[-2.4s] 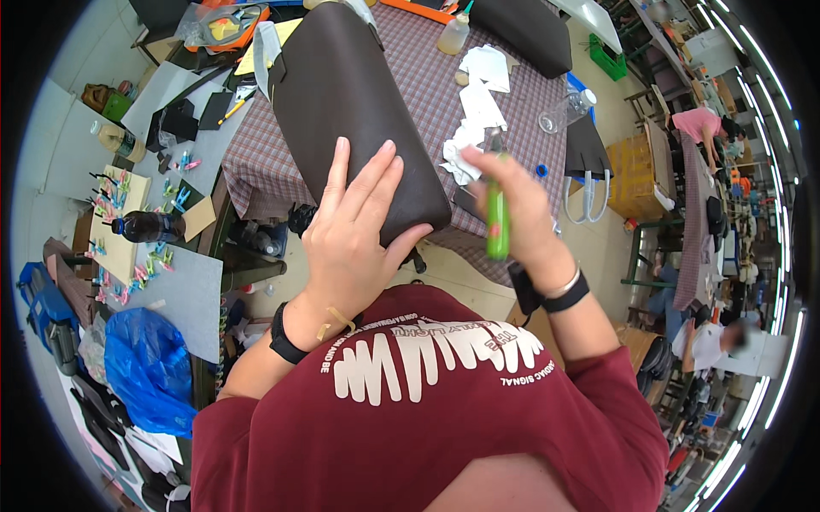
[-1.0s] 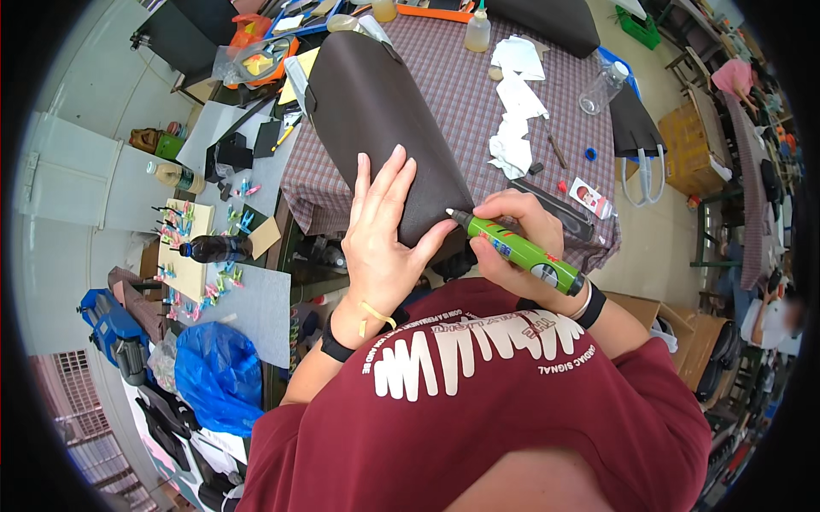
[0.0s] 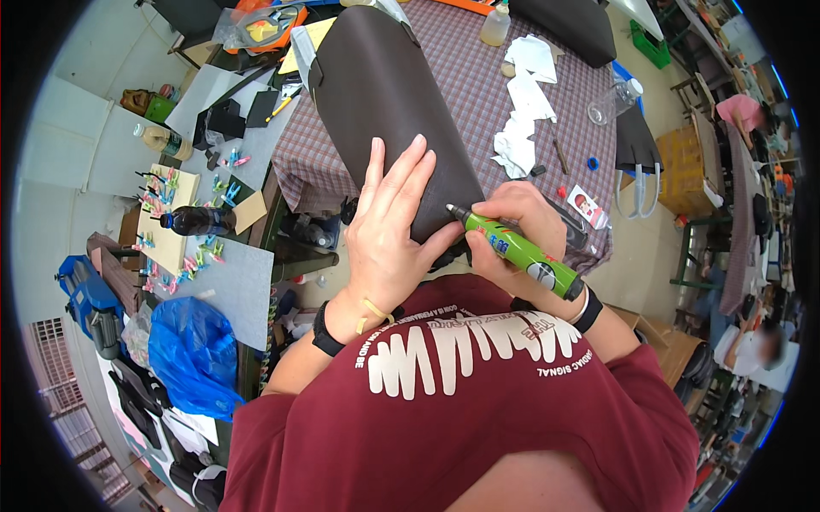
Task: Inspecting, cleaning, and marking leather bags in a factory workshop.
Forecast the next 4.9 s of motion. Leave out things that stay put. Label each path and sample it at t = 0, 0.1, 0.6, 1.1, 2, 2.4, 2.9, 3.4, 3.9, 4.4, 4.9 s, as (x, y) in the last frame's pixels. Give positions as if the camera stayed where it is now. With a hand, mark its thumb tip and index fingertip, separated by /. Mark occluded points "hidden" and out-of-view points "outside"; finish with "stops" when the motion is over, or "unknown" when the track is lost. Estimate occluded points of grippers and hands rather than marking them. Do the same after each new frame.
dark brown leather bag: (388, 115) (389, 119) (384, 119) (384, 120) (382, 119) (380, 121) (384, 121) (390, 117) (393, 125) (404, 127) (380, 135)
green marker pen: (516, 252) (512, 265) (517, 255) (522, 257) (515, 255) (517, 260) (509, 267) (472, 197) (479, 179) (560, 159) (515, 283)
left hand: (438, 225)/(433, 157) (438, 228)/(433, 160) (445, 231)/(436, 162) (446, 229)/(437, 161) (442, 230)/(434, 163) (438, 232)/(433, 164) (446, 231)/(440, 161) (439, 219)/(428, 153) (442, 221)/(423, 159) (448, 229)/(432, 164) (454, 236)/(439, 173)
right hand: (464, 240)/(478, 221) (464, 244)/(475, 225) (471, 233)/(485, 212) (473, 241)/(483, 221) (468, 235)/(481, 216) (468, 246)/(478, 227) (471, 253)/(458, 224) (430, 220)/(458, 139) (439, 182)/(457, 124) (526, 147)/(528, 117) (478, 265)/(487, 241)

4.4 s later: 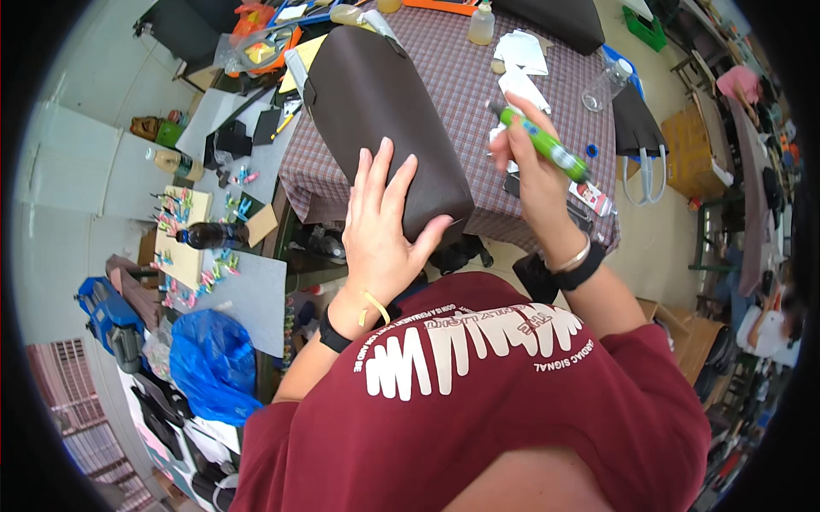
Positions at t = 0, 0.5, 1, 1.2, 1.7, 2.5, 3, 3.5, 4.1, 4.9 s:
dark brown leather bag: (383, 128) (363, 139) stops
green marker pen: (539, 142) (497, 265) (495, 252) (495, 251) (498, 252) (501, 258) (496, 265) (494, 255) (496, 257) (475, 179)
right hand: (503, 134)/(503, 105) (462, 251)/(465, 226) (458, 245)/(459, 223) (460, 236)/(463, 214) (458, 244)/(458, 222) (460, 248)/(461, 226) (459, 251)/(461, 229) (459, 236)/(461, 213) (463, 244)/(464, 220) (436, 197)/(466, 125)

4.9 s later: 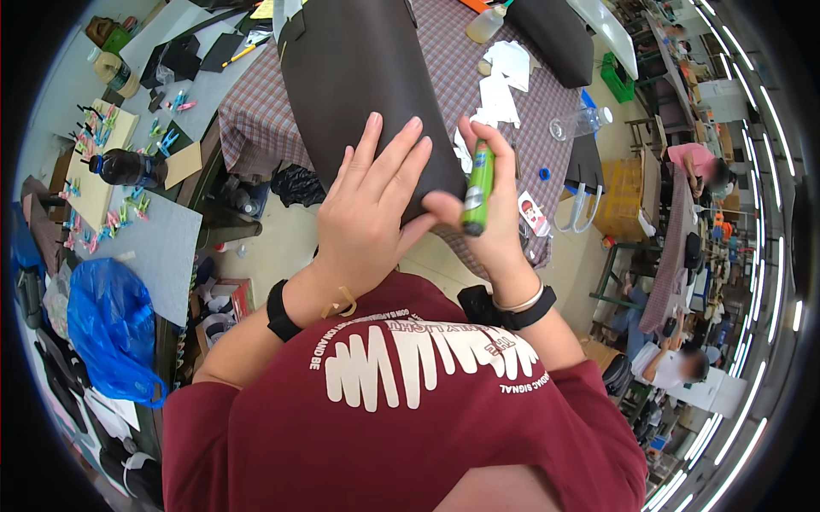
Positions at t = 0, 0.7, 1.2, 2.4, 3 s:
dark brown leather bag: (364, 97) (364, 94) (379, 91) (386, 127) (377, 131)
green marker pen: (479, 183) (486, 159) (522, 233) (483, 318) (474, 310)
left hand: (422, 213)/(427, 146) (419, 217)/(421, 147) (430, 208)/(392, 107) (413, 250)/(428, 190) (410, 257)/(429, 196)
right hand: (434, 189)/(483, 123) (473, 143)/(494, 103) (475, 200)/(505, 181) (439, 298)/(459, 284) (429, 285)/(447, 269)

